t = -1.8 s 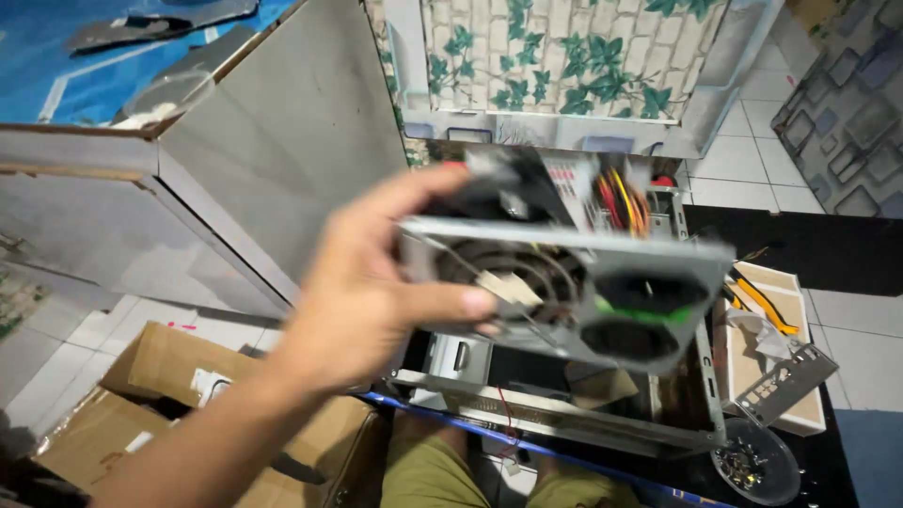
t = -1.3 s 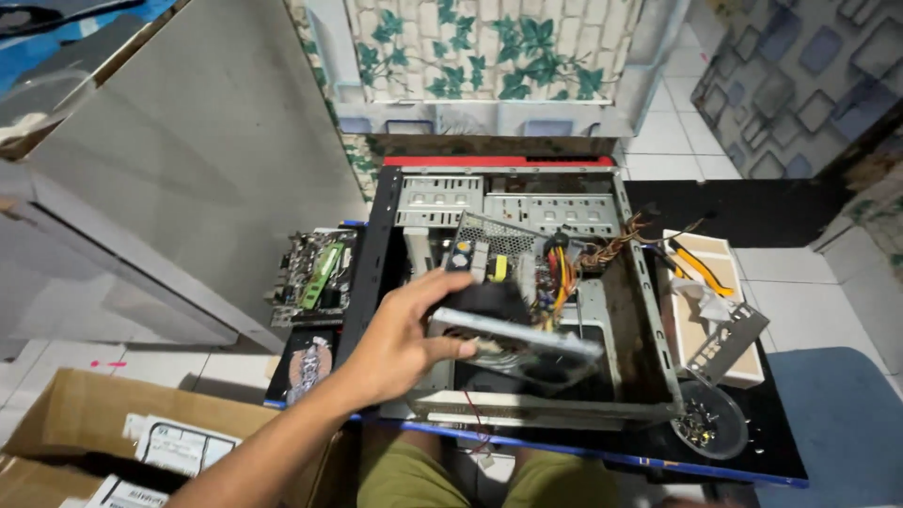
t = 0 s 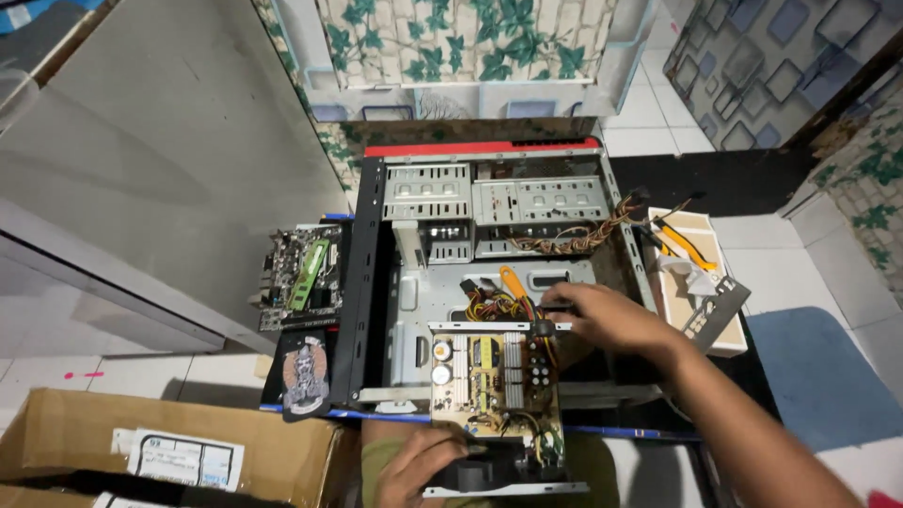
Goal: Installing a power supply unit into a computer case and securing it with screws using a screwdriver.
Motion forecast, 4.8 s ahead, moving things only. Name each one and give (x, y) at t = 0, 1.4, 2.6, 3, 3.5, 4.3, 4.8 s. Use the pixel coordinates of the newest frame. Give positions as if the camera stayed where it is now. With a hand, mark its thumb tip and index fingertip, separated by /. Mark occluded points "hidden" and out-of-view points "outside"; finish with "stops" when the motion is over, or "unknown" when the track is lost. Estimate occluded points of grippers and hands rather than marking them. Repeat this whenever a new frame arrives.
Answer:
open power supply unit: (497, 398) (490, 423) (521, 384) (521, 386) (505, 375) (509, 401) (509, 424)
orange-handled paintbrush: (519, 294) (501, 395) (583, 376) (560, 347) (497, 361) (274, 402) (296, 452)
black cooling fan: (487, 466) (495, 488) (529, 451) (528, 451) (524, 450) hidden hidden
left hand: (459, 481)/(467, 455) outside/(484, 474) (499, 479)/(511, 438) (527, 501)/(514, 440) (501, 475)/(514, 437) (517, 490)/(529, 430) (511, 501)/(515, 417)
right hand: (573, 319)/(542, 297) (506, 405)/(511, 414) (590, 409)/(589, 405) (574, 381)/(566, 380) (506, 389)/(508, 393) (437, 364)/(440, 367) (409, 384)/(402, 392)

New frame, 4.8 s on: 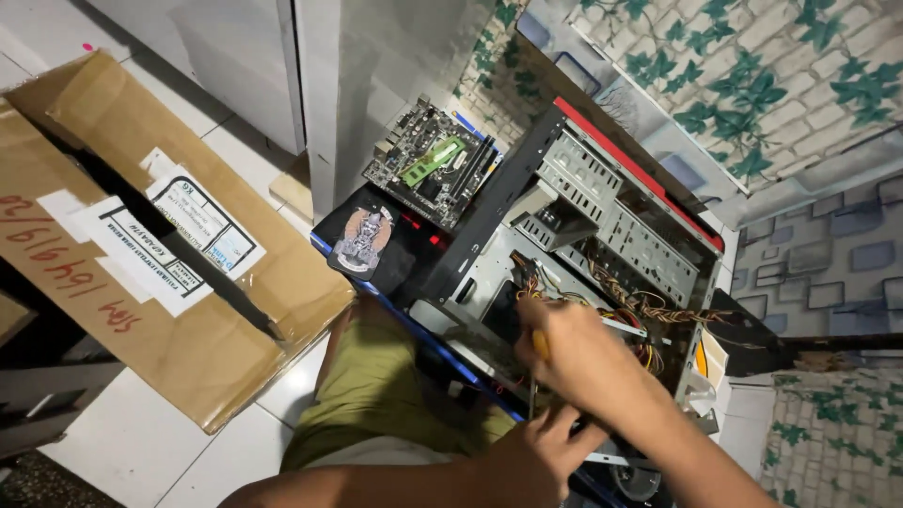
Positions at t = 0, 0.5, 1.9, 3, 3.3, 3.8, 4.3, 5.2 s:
open power supply unit: (600, 416) (603, 410) (590, 388) (595, 392) (592, 394) (583, 391) (612, 400) (636, 412)
orange-handled paintbrush: (539, 346) (553, 345) (712, 365) (777, 454) (764, 467) (765, 505) outside outside
black cooling fan: hidden hidden (590, 441) (584, 439) (580, 440) (566, 436) (595, 440) (625, 390)
left hand: (557, 467)/(616, 417) (556, 465)/(611, 421) (560, 479)/(586, 422) (572, 451)/(572, 429) (555, 444)/(569, 427) (545, 442)/(561, 416) (592, 453)/(582, 418) (610, 435)/(614, 378)
right hand: (538, 330)/(529, 332) (539, 327)/(537, 348) (708, 382)/(697, 383) (764, 447)/(764, 457) (757, 461)/(760, 479) (765, 504)/outside outside outside

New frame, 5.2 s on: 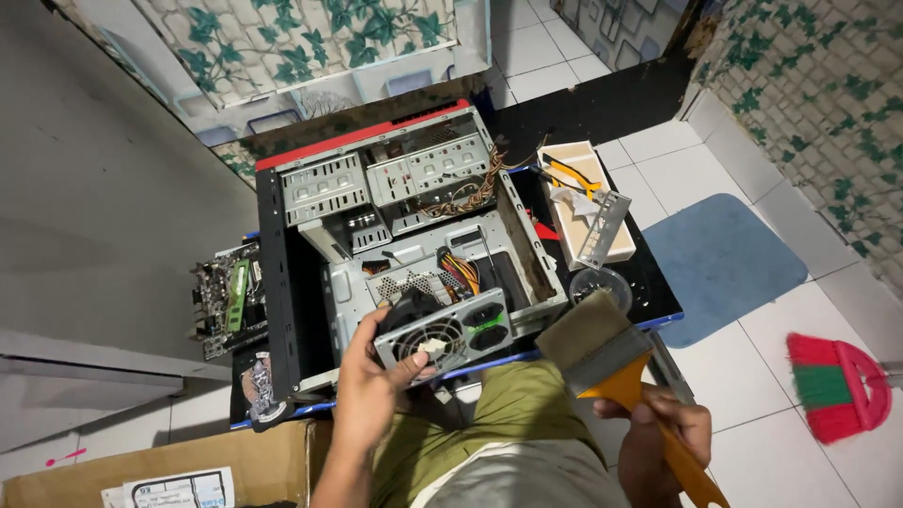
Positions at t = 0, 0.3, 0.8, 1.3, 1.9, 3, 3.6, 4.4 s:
open power supply unit: (437, 316) (434, 314) (431, 313) (424, 314) (417, 305) (409, 309) (405, 306) (401, 303)
orange-handled paintbrush: (624, 388) (600, 372) (540, 418) (605, 297) (616, 372) (425, 191) stops
black cooling fan: (412, 313) (408, 304) (407, 310) (402, 317) (401, 324) (416, 348) (415, 347) (407, 351)
left hand: (428, 355)/(403, 313) (422, 347)/(397, 304) (423, 351)/(397, 308) (416, 352)/(391, 318) (417, 353)/(389, 319) (422, 367)/(404, 344) (416, 367)/(401, 341) (391, 374)/(398, 329)
right hand: (641, 402)/(658, 402) (616, 390)/(628, 381) (564, 412)/(551, 423) (620, 322)/(639, 323) (644, 340)/(647, 344) (427, 215)/(411, 189) (414, 212)/(427, 180) (479, 338)/(465, 324)

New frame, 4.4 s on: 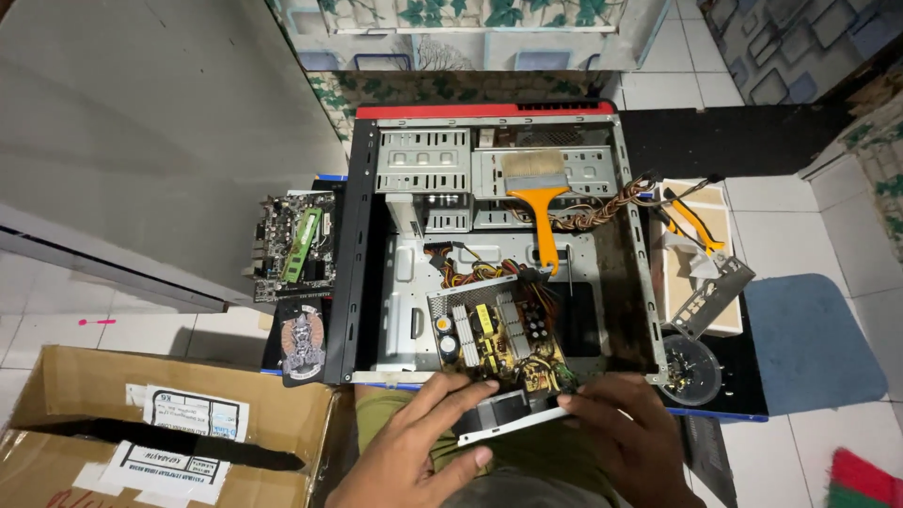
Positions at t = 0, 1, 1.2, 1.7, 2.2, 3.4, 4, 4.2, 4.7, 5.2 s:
black cooling fan: (497, 411) (504, 400) (502, 391) (503, 388) (507, 381) (502, 380) (504, 378) stops
left hand: (485, 448)/(496, 386) (467, 402)/(497, 382) (460, 400)/(491, 378) (456, 409)/(487, 372) (455, 400)/(481, 369) (459, 404)/(489, 358) (459, 395)/(491, 360) (458, 400)/(489, 365) (457, 394)/(485, 360) (460, 399)/(486, 352)
right hand: (576, 418)/(567, 397) (577, 410)/(563, 392) (573, 401)/(568, 384) (567, 397)/(565, 376) (562, 402)/(562, 382) (560, 392)/(561, 369) (558, 404)/(554, 383) (560, 404)/(556, 385) (562, 398)/(556, 377) (562, 393)/(556, 374)

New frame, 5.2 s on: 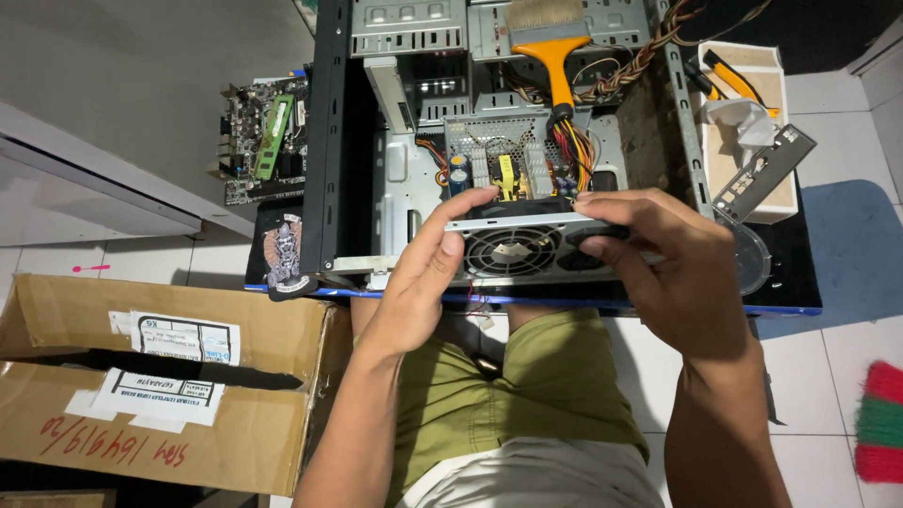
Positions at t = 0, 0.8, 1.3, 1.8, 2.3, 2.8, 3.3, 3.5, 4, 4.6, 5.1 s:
open power supply unit: (521, 195) (521, 188) (523, 196) (524, 204) (526, 213) (523, 229) (528, 245) (531, 250) (533, 250) (530, 245) (528, 236)
black cooling fan: (514, 212) (513, 208) (517, 228) (523, 271) (523, 276) (517, 278) (517, 295) (521, 306) (522, 304) (519, 296) (516, 286)
left hand: (453, 237)/(489, 194) (455, 231)/(488, 199) (466, 257)/(496, 220) (479, 290)/(494, 259) (481, 289)/(496, 271) (486, 316)/(496, 287) (491, 310)/(496, 295) (496, 308)/(500, 295) (496, 302)/(503, 296) (484, 297)/(497, 288) (481, 288)/(494, 290)
right hand: (591, 238)/(583, 213) (593, 243)/(586, 214) (572, 279)/(574, 203) (563, 298)/(570, 250) (583, 301)/(568, 271) (578, 318)/(564, 288) (581, 331)/(581, 312) (581, 340)/(592, 309) (583, 341)/(593, 316) (581, 338)/(579, 318) (585, 323)/(565, 314)

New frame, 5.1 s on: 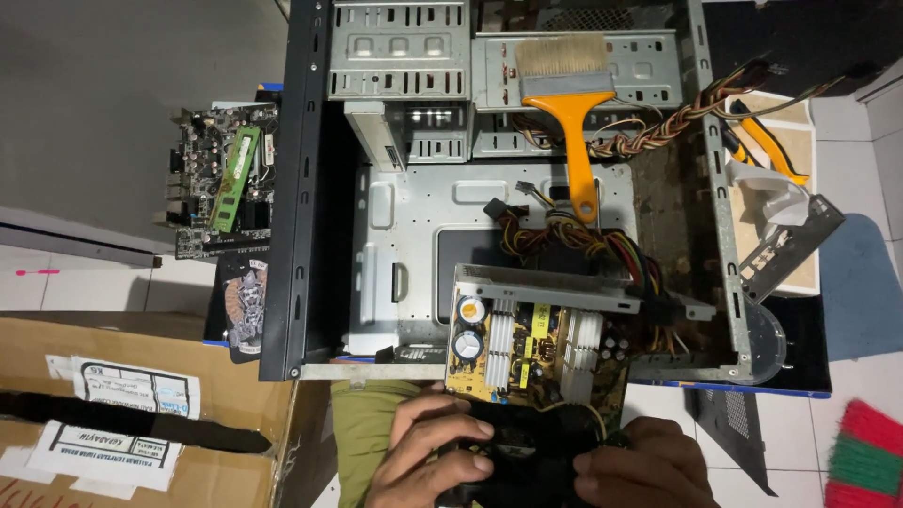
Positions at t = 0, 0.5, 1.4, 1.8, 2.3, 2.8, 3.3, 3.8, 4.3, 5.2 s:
open power supply unit: (538, 374) (538, 377) (552, 355) (556, 375) (561, 351) (551, 366) (552, 362) (554, 362) (561, 369) (562, 395)
black cooling fan: (521, 444) (519, 460) (516, 443) (502, 398) (508, 402) (494, 438) (500, 422) (526, 437) (532, 438) (544, 423)
left hand: (482, 490)/(496, 465) outside/(485, 470) (477, 408)/(468, 434) (437, 330)/(430, 378) (420, 361)/(470, 326) (450, 487)/(456, 396) (455, 450)/(457, 394) (467, 461)/(479, 406) (477, 465)/(501, 418) (488, 462)/(504, 401)
right hand: (600, 489)/(576, 467) (579, 480)/(625, 467) (579, 476)/(594, 472) (570, 497)/(603, 486) (585, 486)/(597, 459) (592, 502)/(603, 476) (591, 495)/(603, 470) (593, 489)/(603, 455) (600, 493)/(616, 418) (643, 503)/(601, 414)

